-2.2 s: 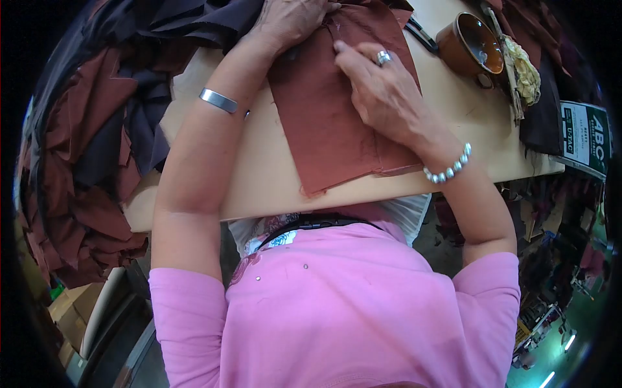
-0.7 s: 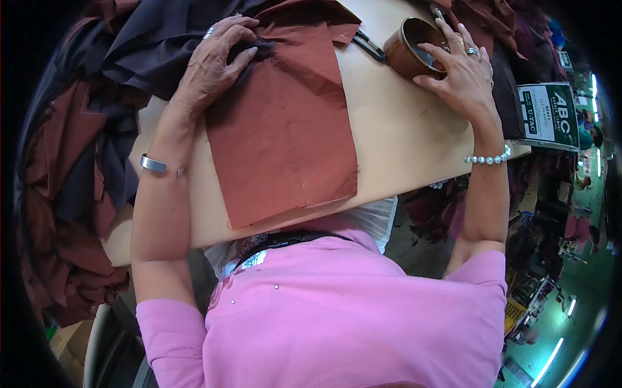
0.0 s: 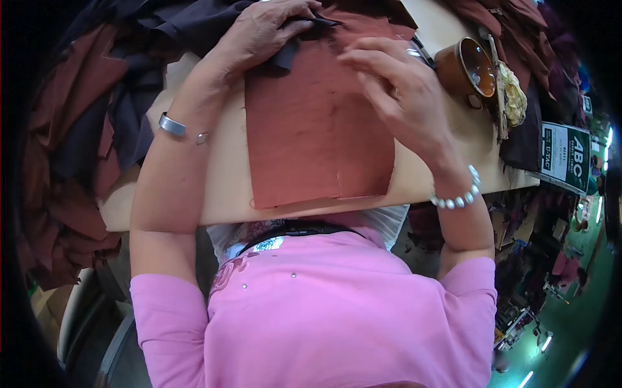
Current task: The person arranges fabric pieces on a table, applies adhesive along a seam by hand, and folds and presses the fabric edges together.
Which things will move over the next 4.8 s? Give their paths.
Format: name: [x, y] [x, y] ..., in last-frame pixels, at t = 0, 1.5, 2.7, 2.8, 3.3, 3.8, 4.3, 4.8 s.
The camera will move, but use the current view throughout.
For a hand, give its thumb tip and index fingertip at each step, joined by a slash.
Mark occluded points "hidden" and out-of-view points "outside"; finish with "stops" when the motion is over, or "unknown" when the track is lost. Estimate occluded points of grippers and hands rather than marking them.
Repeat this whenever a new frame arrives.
dark navy fabric piece: [199, 24] [195, 36] [198, 25] [198, 18] [197, 24] [190, 30] [191, 35] [192, 37]
right hand: [371, 72]/[357, 58] [356, 120]/[332, 98] [415, 160]/[410, 142] [465, 103]/[472, 75] [478, 95]/[487, 73] [345, 58]/[323, 43] [352, 74]/[321, 65] [350, 117]/[320, 113]

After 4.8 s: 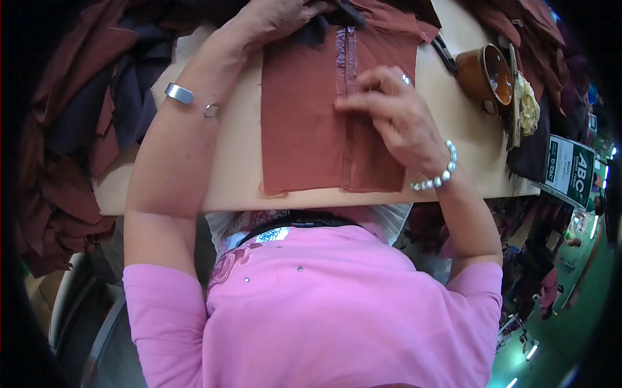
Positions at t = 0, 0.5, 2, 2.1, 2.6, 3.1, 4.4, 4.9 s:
rust-brown seamed fabric piece: [332, 107] [338, 105] [343, 106] [344, 105] [348, 98] [340, 95] [414, 5] [342, 35]
dark navy fabric piece: [209, 10] [205, 14] [206, 8] [209, 7] outside outside [149, 55] [142, 40]
left hand: [326, 8]/outside [325, 8]/outside [327, 9]/outside [325, 8]/outside [328, 10]/[345, 1] [336, 11]/outside unknown
right hand: [372, 109]/[342, 101] [369, 167]/[341, 158] [367, 190]/[356, 166] [373, 177]/[362, 145] outside unknown

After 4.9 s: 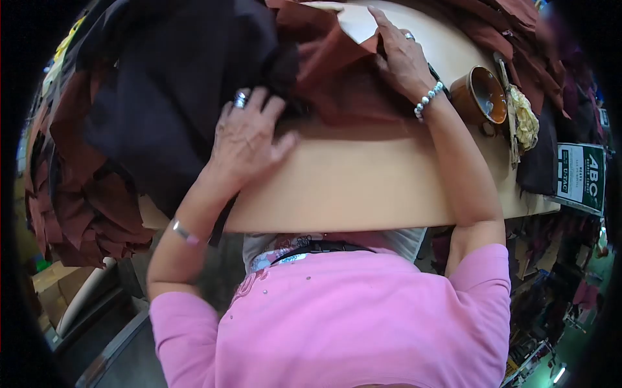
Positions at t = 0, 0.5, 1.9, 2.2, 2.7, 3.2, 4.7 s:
rust-brown seamed fabric piece: [345, 82] [352, 101] [359, 102] [369, 104] [374, 104] [365, 119] [359, 138]
dark navy fabric piece: [185, 92] [196, 91] [176, 77] [197, 79] [204, 71] [212, 89] [204, 94]
left hand: [282, 134]/[276, 105] [180, 102]/[196, 86] [258, 64]/[276, 40] [295, 80]/[319, 63] [299, 72]/[313, 60] [305, 102]/[317, 68] [282, 117]/[300, 96]
right hand: [381, 48]/[375, 6] [416, 113]/[402, 66] [366, 24]/outside [365, 22]/outside [382, 15]/outside [369, 37]/[355, 11] [405, 102]/[409, 52]

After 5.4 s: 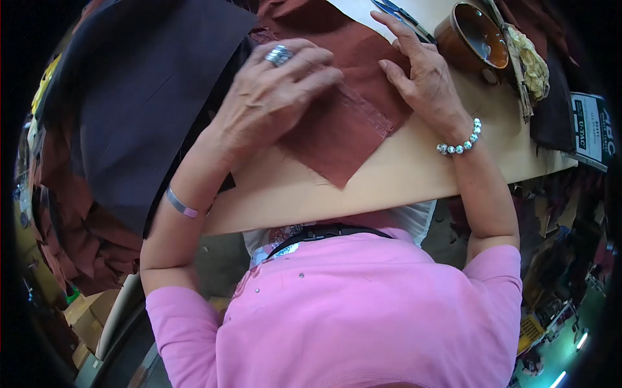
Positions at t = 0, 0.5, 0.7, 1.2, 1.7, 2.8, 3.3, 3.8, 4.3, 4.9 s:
left hand: [312, 87]/[331, 66] [339, 95]/[347, 81] [340, 97]/[345, 82] [342, 96]/[343, 83] [343, 103]/[344, 93] [336, 91]/[350, 83] [329, 88]/[345, 81] [314, 80]/[335, 75] [308, 79]/[324, 74] [288, 68]/[297, 64]
right hand: [385, 66]/[374, 16] [381, 63]/[370, 17] [382, 64]/[371, 17] [385, 63]/[372, 18] [385, 63]/[371, 20] [392, 59]/[377, 19] [389, 59]/[369, 21] [396, 61]/[372, 22] [400, 62]/[374, 24] [401, 64]/[375, 25]

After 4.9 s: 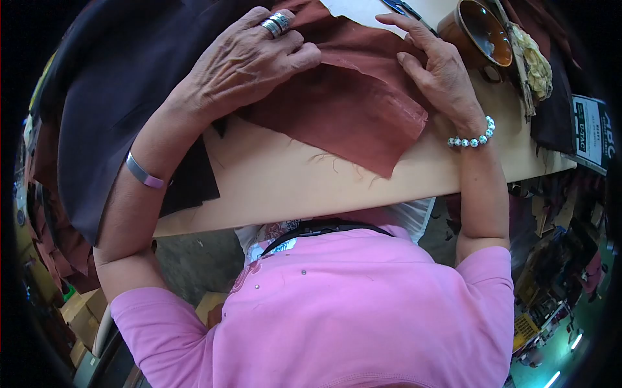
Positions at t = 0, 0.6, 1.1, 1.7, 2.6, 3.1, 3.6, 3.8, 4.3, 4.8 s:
rust-brown seamed fabric piece: [345, 87] [339, 85] [334, 89] [326, 86] [326, 70] [333, 74] [336, 77] [333, 72] [335, 72] [340, 73]
left hand: [287, 59]/[296, 55] [278, 55]/[289, 51] [275, 61]/[280, 59] [250, 45]/[257, 32] [349, 124]/[378, 109] [346, 137]/[377, 126] [346, 170]/[386, 159] [345, 146]/[383, 120] [337, 129]/[371, 107] [332, 119]/[352, 86]
right hand: [403, 57]/[379, 18] [405, 56]/[381, 17] [405, 55]/[380, 16] [389, 53]/[375, 10] [397, 66]/[385, 23] [406, 71]/[392, 34] [406, 71]/[391, 37] [409, 73]/[393, 37] [408, 69]/[389, 31] [397, 50]/[377, 6]

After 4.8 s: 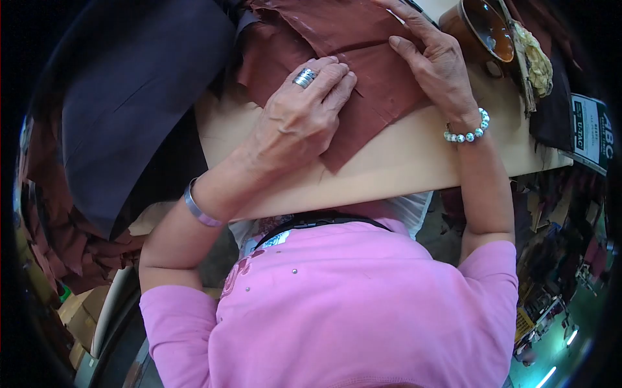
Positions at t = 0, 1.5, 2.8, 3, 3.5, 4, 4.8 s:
rust-brown seamed fabric piece: [340, 63] [350, 65] [346, 71] [345, 78] [348, 85] [349, 87] [340, 83]
left hand: [330, 109]/[352, 76] [308, 93]/[345, 69] [275, 61]/[304, 40] [265, 58]/[288, 39] [273, 62]/[308, 38] [276, 68]/[311, 49] [259, 52]/[280, 34]
right hand: [398, 41]/outside [377, 25]/outside [361, 10]/outside [367, 16]/outside [343, 0]/outside [342, 1]/outside [344, 6]/outside

